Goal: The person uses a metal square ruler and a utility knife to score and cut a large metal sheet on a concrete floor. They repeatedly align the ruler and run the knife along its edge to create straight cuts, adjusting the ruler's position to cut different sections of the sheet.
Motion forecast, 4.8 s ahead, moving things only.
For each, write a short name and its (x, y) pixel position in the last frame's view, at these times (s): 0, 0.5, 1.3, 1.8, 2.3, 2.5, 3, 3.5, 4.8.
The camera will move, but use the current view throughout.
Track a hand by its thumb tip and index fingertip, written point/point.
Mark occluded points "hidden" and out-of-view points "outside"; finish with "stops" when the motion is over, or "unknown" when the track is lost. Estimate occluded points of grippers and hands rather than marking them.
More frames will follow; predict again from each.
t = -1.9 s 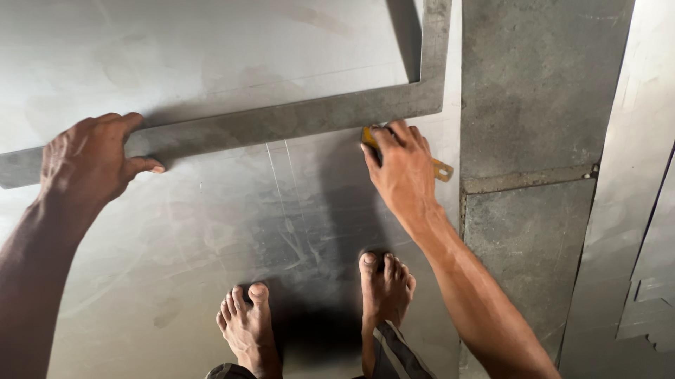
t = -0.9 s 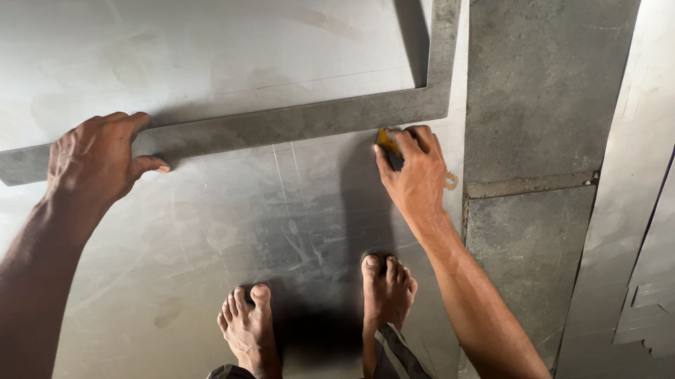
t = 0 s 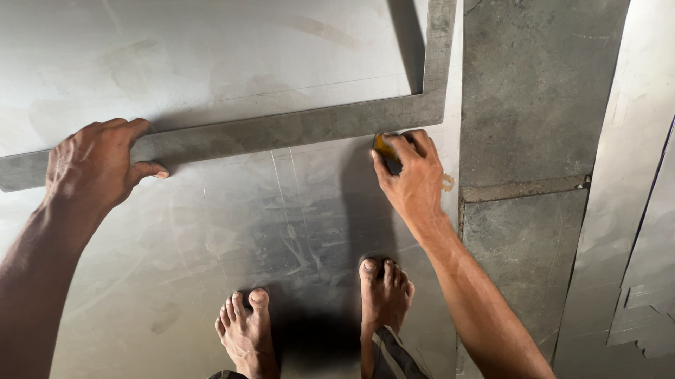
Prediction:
L-shaped metal square ruler: (283, 130) (279, 132) (283, 131) (284, 130) (251, 197) (252, 196) (251, 196) (254, 196) (235, 199)
yellow utility knife: (393, 157) (395, 164) (374, 160) (452, 106) (427, 179) (466, 184) (389, 183) (386, 145) (371, 177)
left hand: (164, 180)/(141, 142) (167, 178)/(145, 129) (166, 178)/(143, 138) (166, 177)/(144, 131) (135, 252)/(140, 204) (133, 249)/(142, 200) (129, 247)/(144, 197) (131, 249)/(144, 201) (114, 252)/(120, 203)
right hand: (372, 157)/(386, 140) (371, 161)/(382, 150) (355, 156)/(369, 143) (429, 106)/(447, 98) (414, 182)/(409, 162) (451, 199)/(450, 172) (389, 186)/(390, 167) (390, 165)/(392, 145) (376, 198)/(378, 181)

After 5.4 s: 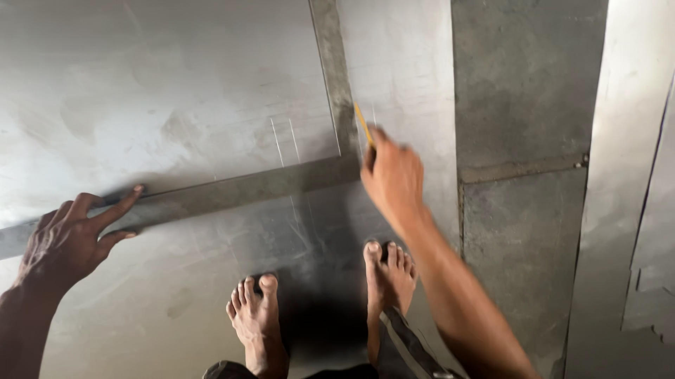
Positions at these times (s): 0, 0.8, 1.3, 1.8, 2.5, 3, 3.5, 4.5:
L-shaped metal square ruler: (247, 189) (244, 202) (264, 92) (327, 43) (357, 51) (346, 66) stops
yellow utility knife: (367, 133) (497, 247) (464, 167) (509, 99) (512, 28) (532, 55) (459, 74) (454, 73)
left hand: (135, 238)/(142, 192) (179, 291)/(150, 258) (181, 154)/(161, 109) (233, 80)/(221, 46) (243, 95)/(226, 59) stops
right hand: (370, 151)/(371, 137) (495, 252)/(498, 238) (470, 177)/(466, 157) (508, 97)/(507, 83) (490, 39)/(507, 19) (520, 60)/(525, 30) (440, 73)/(455, 56) (436, 70)/(449, 52)

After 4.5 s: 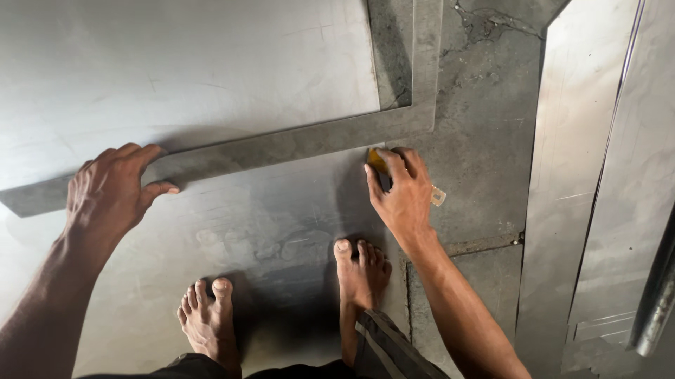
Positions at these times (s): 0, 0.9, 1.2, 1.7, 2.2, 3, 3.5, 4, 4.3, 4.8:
L-shaped metal square ruler: (290, 143) (288, 141) (288, 144) (286, 149) (236, 155) (221, 157) (211, 160) (197, 164) stops
yellow utility knife: (385, 169) (382, 211) (373, 171) (387, 179) (403, 117) (410, 114) (290, 208) (250, 178) (237, 194) (290, 208)
left hand: (177, 192)/(158, 153) (177, 189)/(158, 144) (178, 194)/(161, 155) (178, 196)/(164, 157) (128, 199)/(104, 165) (99, 211)/(69, 172) (105, 209)/(86, 164) stops
right hand: (369, 165)/(380, 150) (342, 206)/(357, 206) (357, 169)/(366, 153) (352, 174)/(359, 170) (389, 117)/(402, 113) (387, 118)/(385, 103) (286, 222)/(275, 200) (233, 180)/(236, 157) (221, 195)/(230, 182) (240, 231)/(251, 231)

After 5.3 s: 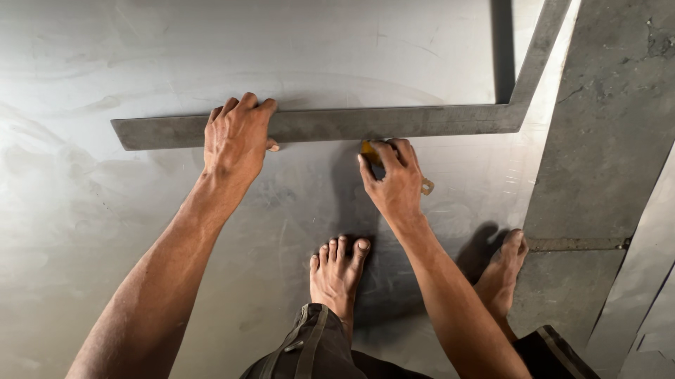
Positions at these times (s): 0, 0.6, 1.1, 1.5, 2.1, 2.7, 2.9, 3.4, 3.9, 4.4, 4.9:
L-shaped metal square ruler: (367, 122) (371, 124) (364, 124) (361, 124) (362, 124) (365, 124) (366, 124) (403, 53) outside outside outside
yellow utility knife: (379, 159) (378, 218) (375, 163) (369, 160) (366, 162) (397, 195) (479, 210) (591, 116) outside outside outside
left hand: (272, 149)/(268, 111) (275, 149)/(271, 111) (274, 149)/(272, 108) (273, 150)/(272, 108) (276, 149)/(274, 107) (274, 152)/(272, 111) (277, 148)/(272, 112) (308, 70)/(299, 26) outside outside outside
right hand: (359, 159)/(373, 146) (345, 232)/(352, 228) (357, 164)/(370, 149) (351, 160)/(363, 147) (350, 163)/(363, 149) (352, 213)/(355, 211) (416, 243)/(424, 256) (573, 108)/(591, 89) outside outside outside

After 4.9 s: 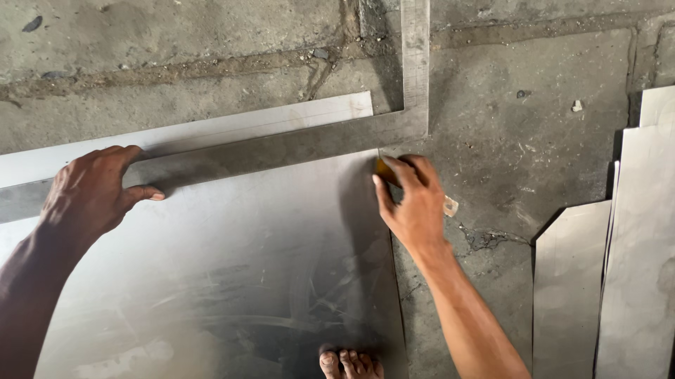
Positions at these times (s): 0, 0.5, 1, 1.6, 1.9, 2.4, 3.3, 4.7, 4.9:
L-shaped metal square ruler: (280, 149) (280, 148) (278, 148) (281, 150) (281, 145) (281, 149) (259, 153) (205, 158) (198, 163)
yellow utility knife: (394, 177) (385, 170) (376, 171) (421, 183) (394, 147) (364, 175) (416, 125) (252, 171) (236, 153)
left hand: (166, 200)/(136, 154) (166, 198)/(134, 152) (165, 197)/(136, 152) (165, 199)/(135, 156) (167, 198)/(139, 153) (166, 199)/(141, 156) (137, 200)/(110, 160) (90, 207)/(71, 164) (89, 203)/(76, 163)
right hand: (377, 178)/(388, 159) (366, 165)/(381, 154) (361, 172)/(373, 156) (356, 193)/(365, 192) (370, 145)/(380, 132) (347, 176)/(360, 159) (395, 128)/(405, 113) (248, 179)/(239, 153) (231, 159)/(218, 134)

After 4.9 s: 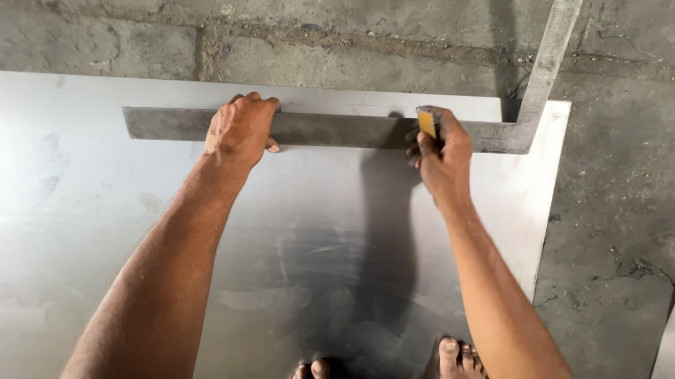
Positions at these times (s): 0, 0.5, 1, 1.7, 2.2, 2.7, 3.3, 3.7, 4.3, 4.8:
yellow utility knife: (428, 131) (401, 170) (399, 170) (390, 169) (382, 168) (377, 220) (374, 169) (384, 173) (369, 165) (390, 206)
right hand: (421, 135)/(417, 110) (383, 171)/(398, 157) (378, 165)/(392, 154) (375, 170)/(384, 156) (364, 171)/(376, 157) (340, 234)/(348, 225) (357, 169)/(370, 156) (356, 166)/(367, 158) (352, 169)/(363, 155) (330, 236)/(335, 241)

